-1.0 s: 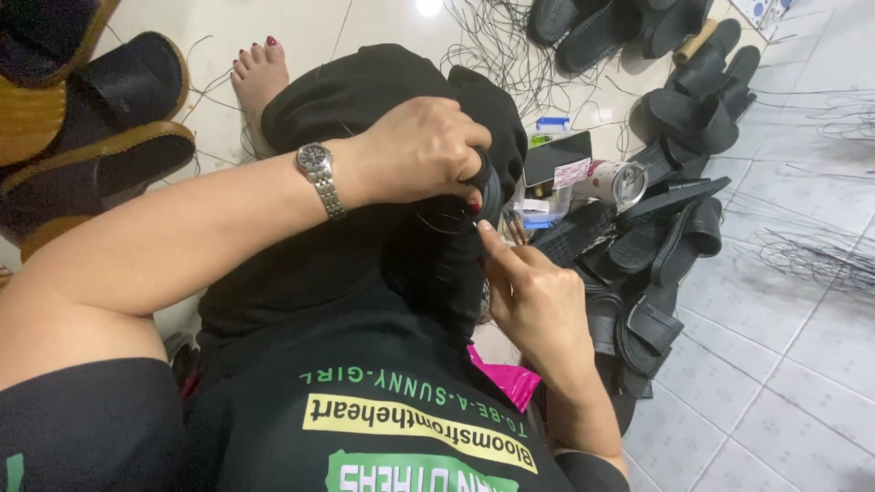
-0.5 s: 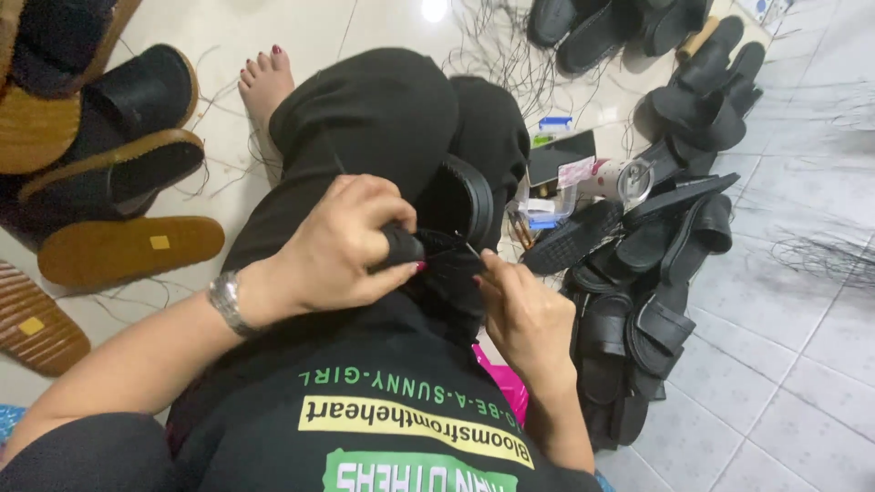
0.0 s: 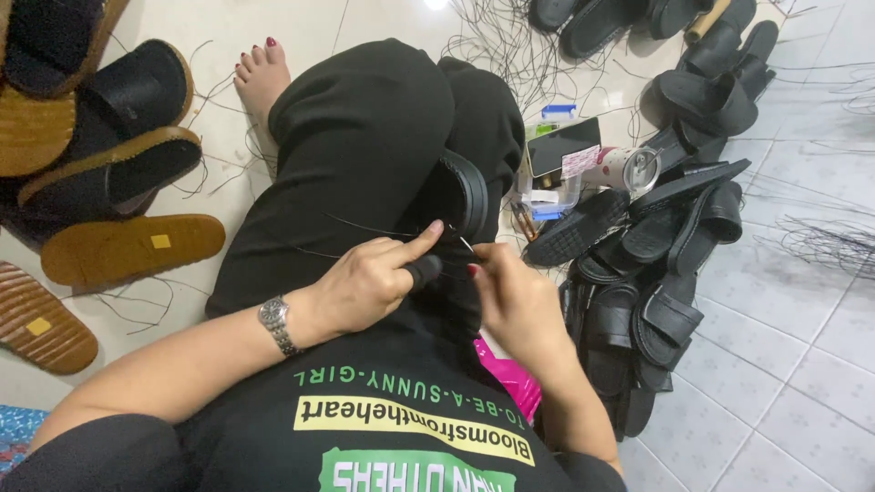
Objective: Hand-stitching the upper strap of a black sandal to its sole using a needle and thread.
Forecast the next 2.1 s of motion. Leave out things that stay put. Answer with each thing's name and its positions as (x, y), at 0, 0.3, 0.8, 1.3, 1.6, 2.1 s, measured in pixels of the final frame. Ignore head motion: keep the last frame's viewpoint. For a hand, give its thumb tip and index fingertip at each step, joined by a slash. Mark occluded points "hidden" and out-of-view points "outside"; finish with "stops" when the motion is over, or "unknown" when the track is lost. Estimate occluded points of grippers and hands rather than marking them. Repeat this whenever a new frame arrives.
wooden-handled stitching needle: (472, 249) (468, 236) (470, 245) (514, 301) (518, 302) (532, 281)
black thread: (410, 236) (436, 236) (448, 240) (467, 260) (463, 264) (474, 268)
left hand: (417, 266)/(405, 276) (412, 267)/(417, 263) (427, 247)/(432, 225) (428, 243)/(441, 209) (437, 243)/(442, 198) (436, 258)/(428, 240)
right hand: (478, 271)/(475, 250) (469, 252)/(476, 236) (477, 255)/(475, 241) (486, 305)/(494, 274) (470, 292)/(476, 283) (503, 281)/(510, 291)

